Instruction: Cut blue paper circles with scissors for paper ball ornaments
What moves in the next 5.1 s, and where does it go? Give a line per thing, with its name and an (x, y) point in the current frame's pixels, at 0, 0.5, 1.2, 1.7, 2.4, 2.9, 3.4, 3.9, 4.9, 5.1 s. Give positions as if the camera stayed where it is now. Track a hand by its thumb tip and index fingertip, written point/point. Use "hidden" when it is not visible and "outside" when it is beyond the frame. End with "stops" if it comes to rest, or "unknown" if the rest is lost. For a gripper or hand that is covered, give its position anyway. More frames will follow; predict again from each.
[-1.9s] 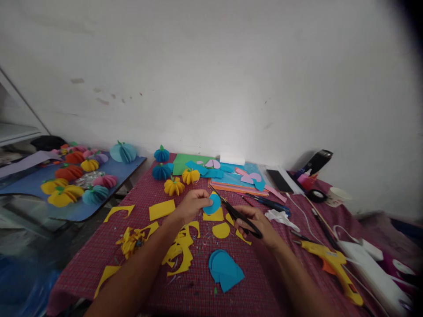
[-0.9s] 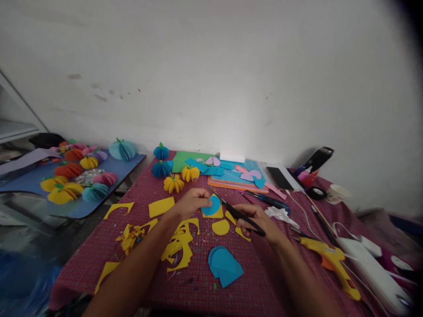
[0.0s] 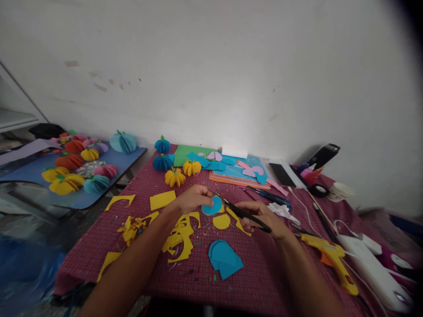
black-handled scissors: (243, 213) (244, 215) (244, 205) (239, 204) (240, 204) (239, 204) (239, 204) (239, 203) (248, 197) (254, 199)
round blue paper template: (213, 205) (212, 207) (214, 197) (214, 192) (214, 193) (214, 192) (214, 193) (214, 193) (215, 190) (221, 193)
left hand: (215, 204)/(213, 203) (213, 207)/(214, 205) (214, 195)/(208, 196) (214, 190)/(208, 193) (215, 191)/(209, 193) (214, 190)/(209, 192) (215, 190)/(208, 192) (215, 190)/(209, 193) (215, 188)/(213, 190) (221, 194)/(220, 196)
right hand: (242, 221)/(232, 211) (243, 222)/(232, 211) (244, 213)/(236, 203) (239, 213)/(232, 207) (238, 212)/(232, 208) (239, 212)/(233, 207) (239, 212)/(232, 208) (239, 212)/(232, 208) (249, 199)/(246, 195) (233, 203)/(229, 199)

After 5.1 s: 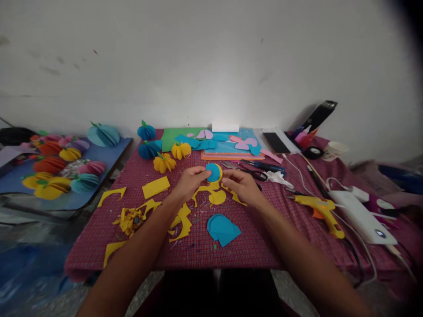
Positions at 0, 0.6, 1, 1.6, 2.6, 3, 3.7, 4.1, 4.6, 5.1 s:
round blue paper template: (212, 173) (214, 175) (200, 164) (201, 166) (192, 161) (182, 152) (188, 155) (188, 155) (181, 151) (188, 156)
rounded yellow paper cutout: (219, 172) (224, 172) (227, 174) (227, 190) (222, 201) (220, 206) stops
curved yellow paper scrap: (235, 196) (235, 196) (235, 196) (235, 196) hidden hidden (231, 190) (229, 188) (200, 227) (200, 227)
left hand: (211, 173)/(212, 175) (213, 175)/(213, 178) (200, 164)/(199, 166) (201, 166)/(199, 168) (193, 161)/(192, 163) (182, 152)/(180, 158) (189, 156)/(188, 158) (189, 156)/(188, 159) (182, 152)/(180, 157) (188, 156)/(187, 159)
right hand: (225, 180)/(221, 177) (227, 176)/(231, 179) (234, 175)/(234, 177) (234, 190)/(234, 191) (211, 195)/(216, 194) (203, 189)/(203, 193) (239, 200)/(236, 195) (231, 189)/(231, 193) (230, 191)/(233, 191) (230, 208)/(216, 197)

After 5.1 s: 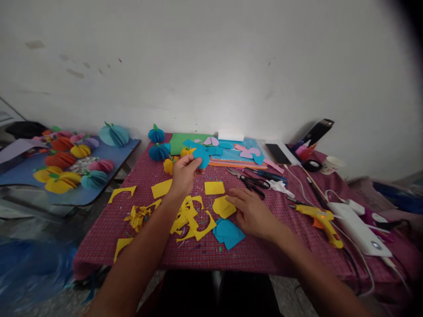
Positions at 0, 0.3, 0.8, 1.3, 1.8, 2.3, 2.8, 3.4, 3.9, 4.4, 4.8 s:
round blue paper template: (202, 158) (199, 158) (187, 149) (200, 157) (214, 170) (220, 175) (224, 174) (226, 178) stops
yellow paper rectangle: (214, 188) (214, 188) (214, 188) (213, 188) (228, 175) (227, 180) (220, 168) (224, 177) stops
curved yellow paper scrap: (207, 228) (196, 232) hidden hidden hidden hidden hidden hidden hidden hidden hidden
left hand: (202, 159)/(200, 162) (200, 158)/(198, 161) (189, 151)/(187, 155) (201, 157)/(199, 161) (215, 169)/(214, 171) (221, 175)/(219, 176) (223, 175)/(223, 177) (222, 176)/(215, 164) (223, 177)/(219, 180) stops
right hand: (237, 211)/(224, 199) (202, 239)/(198, 233) (189, 216)/(187, 213) (221, 191)/(221, 195) (234, 175)/(232, 180) (236, 175)/(232, 184) (229, 181)/(226, 183) (229, 182)/(231, 186) (233, 178)/(233, 182) stops

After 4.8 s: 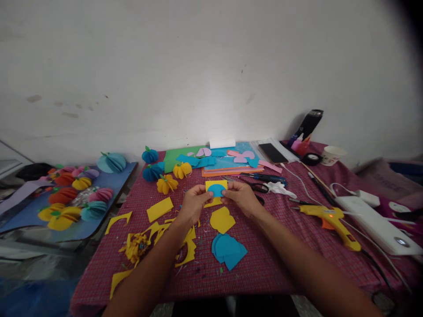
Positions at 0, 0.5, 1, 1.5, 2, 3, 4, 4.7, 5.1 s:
black-handled scissors: (253, 188) (253, 188) (253, 188) (253, 188) (253, 188) (243, 189) (209, 190) (207, 196) (207, 197)
round blue paper template: (217, 190) (217, 189) (217, 189) (217, 189) (213, 195) (204, 189) (185, 178) stops
yellow paper rectangle: (216, 188) (217, 188) (216, 188) (216, 188) (213, 191) (199, 186) (176, 174) stops
left hand: (214, 193)/(211, 190) (212, 190)/(209, 191) (212, 190)/(209, 191) (211, 191)/(209, 191) (217, 197)/(214, 195) (205, 189)/(204, 187) (188, 178)/(186, 174) stops
right hand: (221, 192)/(224, 191) (222, 191)/(225, 190) (222, 191)/(225, 191) (222, 191)/(225, 191) (218, 196)/(222, 197) (251, 199)/(249, 192) (210, 198)/(206, 196) (206, 202)/(205, 203) (204, 202)/(204, 202)

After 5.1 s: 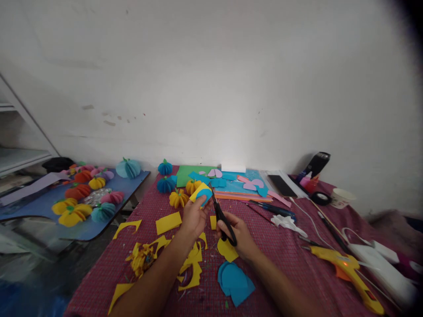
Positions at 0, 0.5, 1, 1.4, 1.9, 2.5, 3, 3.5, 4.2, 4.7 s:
black-handled scissors: (221, 217) (221, 218) (225, 217) (226, 217) (226, 216) (225, 216) (226, 216) (228, 216) stops
right hand: (219, 222)/(217, 222) (219, 223)/(217, 221) (223, 223)/(219, 217) (224, 223)/(221, 218) (225, 223)/(221, 217) (225, 223)/(221, 218) (225, 224)/(222, 219) (227, 224)/(223, 218) (228, 224)/(225, 220) (229, 224)/(226, 222)

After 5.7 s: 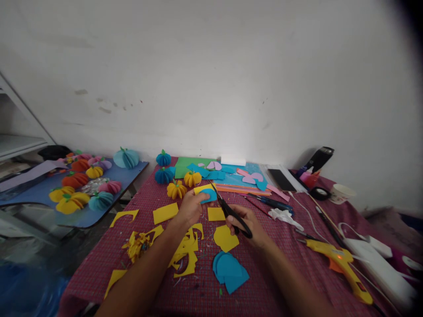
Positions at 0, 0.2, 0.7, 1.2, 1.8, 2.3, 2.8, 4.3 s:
black-handled scissors: (229, 210) (230, 211) (230, 211) (230, 211) (231, 212) (232, 214) (235, 215) (236, 219)
round blue paper template: (209, 195) (209, 196) (209, 198) (210, 198) (210, 201) (210, 202) (211, 204) (212, 212)
yellow paper rectangle: (205, 190) (205, 191) (206, 191) (207, 192) (208, 195) (208, 196) (209, 197) (212, 205)
left hand: (210, 195)/(209, 191) (210, 195)/(209, 192) (211, 197)/(210, 193) (212, 198)/(211, 194) (212, 200)/(212, 197) (213, 202)/(213, 200) (213, 204)/(213, 202) (214, 212)/(217, 210)
right hand: (228, 217)/(226, 216) (229, 218)/(225, 215) (229, 219)/(225, 214) (230, 221)/(226, 215) (232, 222)/(228, 217) (233, 223)/(228, 219) (235, 225)/(228, 220) (236, 229)/(228, 222)

